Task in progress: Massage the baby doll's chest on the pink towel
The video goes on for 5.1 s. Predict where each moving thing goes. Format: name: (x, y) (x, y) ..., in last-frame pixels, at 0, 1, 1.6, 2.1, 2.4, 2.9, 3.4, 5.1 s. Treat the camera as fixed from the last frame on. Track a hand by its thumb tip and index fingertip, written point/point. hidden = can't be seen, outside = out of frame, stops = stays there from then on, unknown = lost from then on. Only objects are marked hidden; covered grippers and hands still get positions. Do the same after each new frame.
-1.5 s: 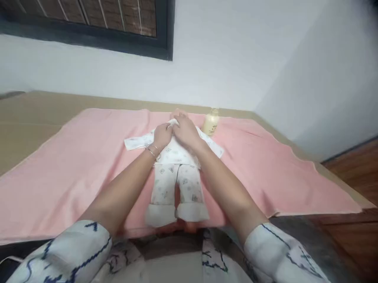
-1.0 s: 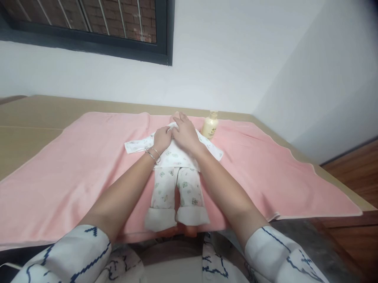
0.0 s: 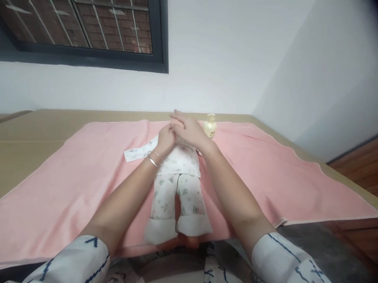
right hand: (176, 126)/(168, 116) (206, 115)/(206, 109) (203, 117)/(205, 116) (203, 114)/(201, 120) (202, 116)/(203, 119) (179, 116)/(183, 105) (165, 134)/(164, 105) (174, 127)/(170, 114)

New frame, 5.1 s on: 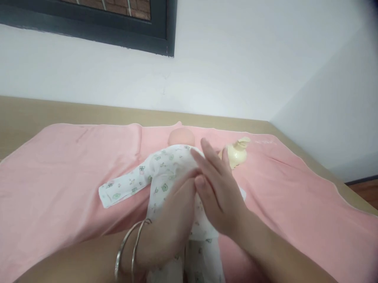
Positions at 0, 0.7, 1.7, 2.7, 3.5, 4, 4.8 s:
left hand: (200, 179)/(209, 165) (175, 159)/(184, 152) (170, 161)/(174, 152) (170, 163)/(170, 151) (178, 162)/(175, 152) (181, 170)/(182, 158) (180, 170)/(182, 158)
right hand: (194, 181)/(187, 150) (185, 169)/(175, 156) (176, 185)/(174, 164) (182, 168)/(184, 151) (186, 169)/(191, 157) (186, 164)/(190, 150) (186, 164)/(190, 149)

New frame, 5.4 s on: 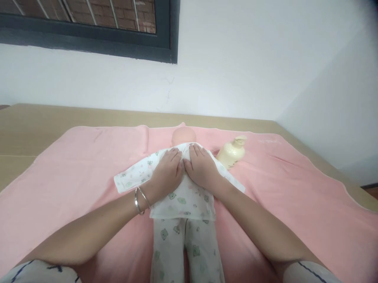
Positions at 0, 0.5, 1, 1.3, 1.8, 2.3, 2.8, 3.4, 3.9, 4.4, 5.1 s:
left hand: (180, 162)/(183, 154) (179, 162)/(184, 155) (180, 162)/(184, 154) (181, 162)/(184, 154) (181, 159)/(174, 147) (180, 160)/(182, 155) (182, 159)/(181, 158) (177, 155)/(179, 149) (177, 160)/(176, 166) (178, 155)/(180, 155) (179, 165)/(182, 160)
right hand: (186, 159)/(190, 146) (186, 158)/(190, 146) (186, 159)/(190, 146) (187, 159)/(191, 146) (187, 167)/(189, 155) (187, 160)/(191, 149) (188, 158)/(191, 147) (185, 167)/(189, 153) (184, 162)/(190, 147) (184, 165)/(190, 152) (185, 160)/(190, 146)

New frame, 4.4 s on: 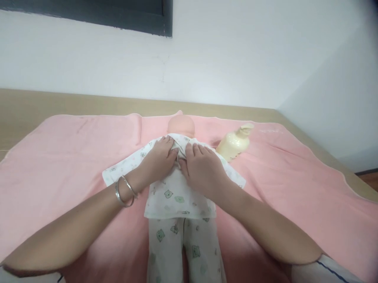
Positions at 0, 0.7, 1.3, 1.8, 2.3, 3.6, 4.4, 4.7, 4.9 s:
left hand: (174, 148)/(176, 147) (176, 159)/(179, 153) (176, 162)/(180, 150) (175, 150)/(169, 140) (176, 158)/(178, 151) (175, 154)/(172, 143) (180, 161)/(181, 152) (177, 151)/(173, 142) (177, 150)/(173, 139)

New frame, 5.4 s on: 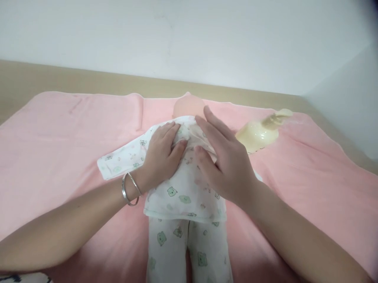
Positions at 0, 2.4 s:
left hand: (183, 139)/(183, 127) (260, 113)/(255, 106)

